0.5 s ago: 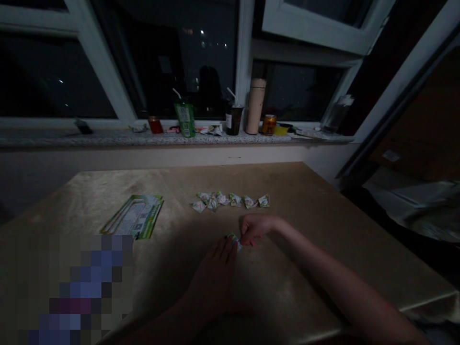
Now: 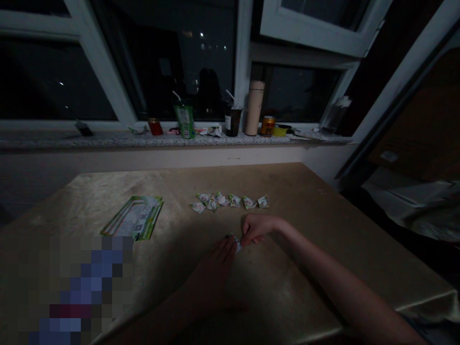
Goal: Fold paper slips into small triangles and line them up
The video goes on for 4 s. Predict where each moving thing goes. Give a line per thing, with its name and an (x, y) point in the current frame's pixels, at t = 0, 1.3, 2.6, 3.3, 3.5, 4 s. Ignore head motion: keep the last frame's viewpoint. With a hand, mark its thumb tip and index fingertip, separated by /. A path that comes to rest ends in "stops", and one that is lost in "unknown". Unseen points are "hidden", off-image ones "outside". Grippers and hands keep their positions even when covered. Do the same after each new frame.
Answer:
left hand: (245, 314)/(237, 245) (226, 290)/(227, 245) (220, 291)/(223, 245) (225, 291)/(226, 246) (222, 291)/(225, 246) (228, 263)/(227, 239)
right hand: (241, 247)/(251, 246) (237, 250)/(248, 244) (231, 253)/(243, 247) (227, 252)/(242, 247) (227, 253)/(241, 246) (226, 249)/(243, 246)

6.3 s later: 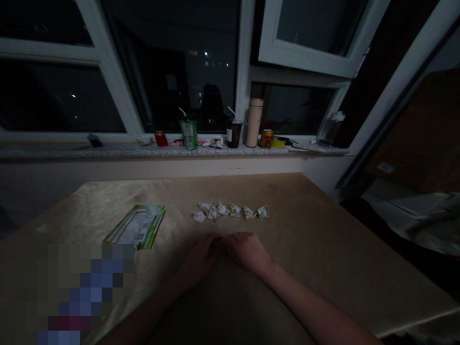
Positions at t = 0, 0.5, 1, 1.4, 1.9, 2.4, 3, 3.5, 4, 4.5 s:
small green-and-white folded paper slip: (227, 244) (229, 243) (228, 251) (228, 254) (229, 248) (230, 248) (231, 249) (230, 247) (229, 243) (228, 243)
left hand: (218, 249)/(223, 240) (220, 247)/(225, 248) (223, 246)/(220, 249) (223, 248)/(221, 249) (220, 253)/(225, 247) (223, 257)/(229, 252) (222, 257)/(229, 256) (221, 254)/(228, 255) (225, 251)/(225, 247) (224, 242)/(222, 245)
right hand: (228, 245)/(228, 247) (233, 230)/(234, 241) (229, 247)/(226, 244) (230, 248)/(232, 248) (233, 243)/(237, 244) (233, 244)/(236, 242) (237, 255)/(236, 250) (234, 255)/(234, 250) (232, 245)/(235, 250) (234, 241)/(237, 244)

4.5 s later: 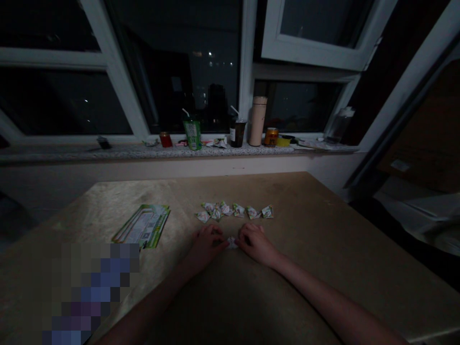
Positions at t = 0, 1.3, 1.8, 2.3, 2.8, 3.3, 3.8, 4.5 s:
left hand: (227, 242)/(226, 245) (225, 249)/(223, 249) (225, 243)/(223, 247) (248, 296)/(241, 258) (249, 297)/(242, 258) (249, 298)/(242, 258) (247, 291)/(239, 253) (246, 290)/(238, 252)
right hand: (237, 241)/(241, 244) (233, 243)/(236, 248) (233, 240)/(238, 246) (233, 241)/(239, 245) (232, 239)/(240, 246) (233, 240)/(241, 245) (233, 240)/(241, 245) (246, 266)/(239, 246)

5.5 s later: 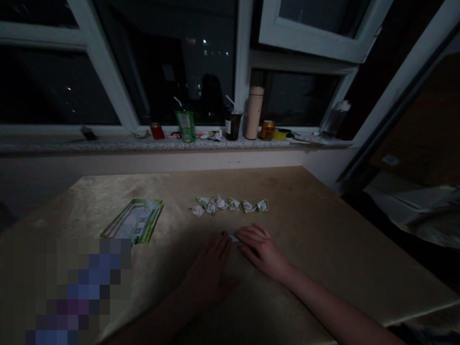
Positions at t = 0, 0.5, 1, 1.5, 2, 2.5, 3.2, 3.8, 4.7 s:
left hand: (237, 280)/(234, 243) (239, 279)/(235, 242) (241, 281)/(233, 242) (236, 277)/(235, 243) (230, 275)/(231, 248) (233, 276)/(231, 248) (232, 275)/(228, 243) (229, 296)/(225, 244) (228, 284)/(220, 246)
right hand: (241, 250)/(234, 237) (237, 258)/(229, 244) (239, 252)/(228, 246) (238, 249)/(229, 247) (236, 250)/(229, 249) (235, 251)/(227, 247) (235, 251)/(225, 245) (236, 250)/(231, 242) (237, 246)/(233, 243)

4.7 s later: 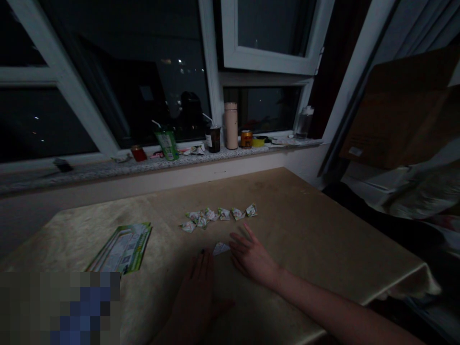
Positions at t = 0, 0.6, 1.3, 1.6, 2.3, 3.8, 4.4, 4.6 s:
left hand: (228, 298)/(216, 260) (229, 312)/(214, 264) (226, 294)/(216, 260) (214, 270)/(222, 267) (221, 257)/(225, 250) (220, 256)/(219, 245) (216, 254)/(218, 243) (215, 254)/(215, 246)
right hand: (232, 256)/(228, 254) (233, 257)/(229, 255) (233, 257)/(229, 256) (234, 257)/(228, 256) (235, 255)/(228, 252) (216, 251)/(216, 245) (220, 251)/(215, 245) (222, 252)/(214, 248)

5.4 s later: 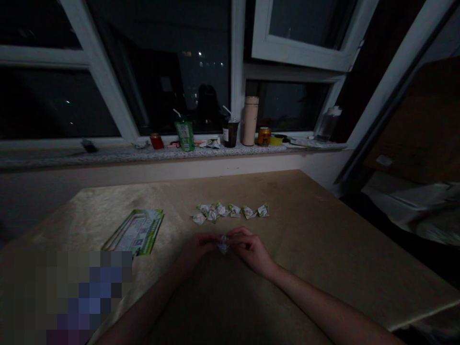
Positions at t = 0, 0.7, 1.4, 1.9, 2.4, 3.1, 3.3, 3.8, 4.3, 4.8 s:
left hand: (218, 245)/(222, 243) (229, 255)/(226, 246) (230, 256)/(222, 264) (228, 255)/(224, 261) (230, 255)/(226, 261) (225, 248)/(226, 263) (223, 246)/(227, 256) (225, 247)/(226, 251) (225, 247)/(227, 253) (224, 247)/(222, 259)
right hand: (233, 247)/(224, 246) (226, 249)/(226, 248) (227, 250)/(228, 249) (225, 246)/(232, 256) (224, 251)/(229, 263) (227, 245)/(228, 261) (227, 249)/(232, 262) (223, 257)/(230, 270) (224, 257)/(235, 269) (225, 256)/(236, 268)

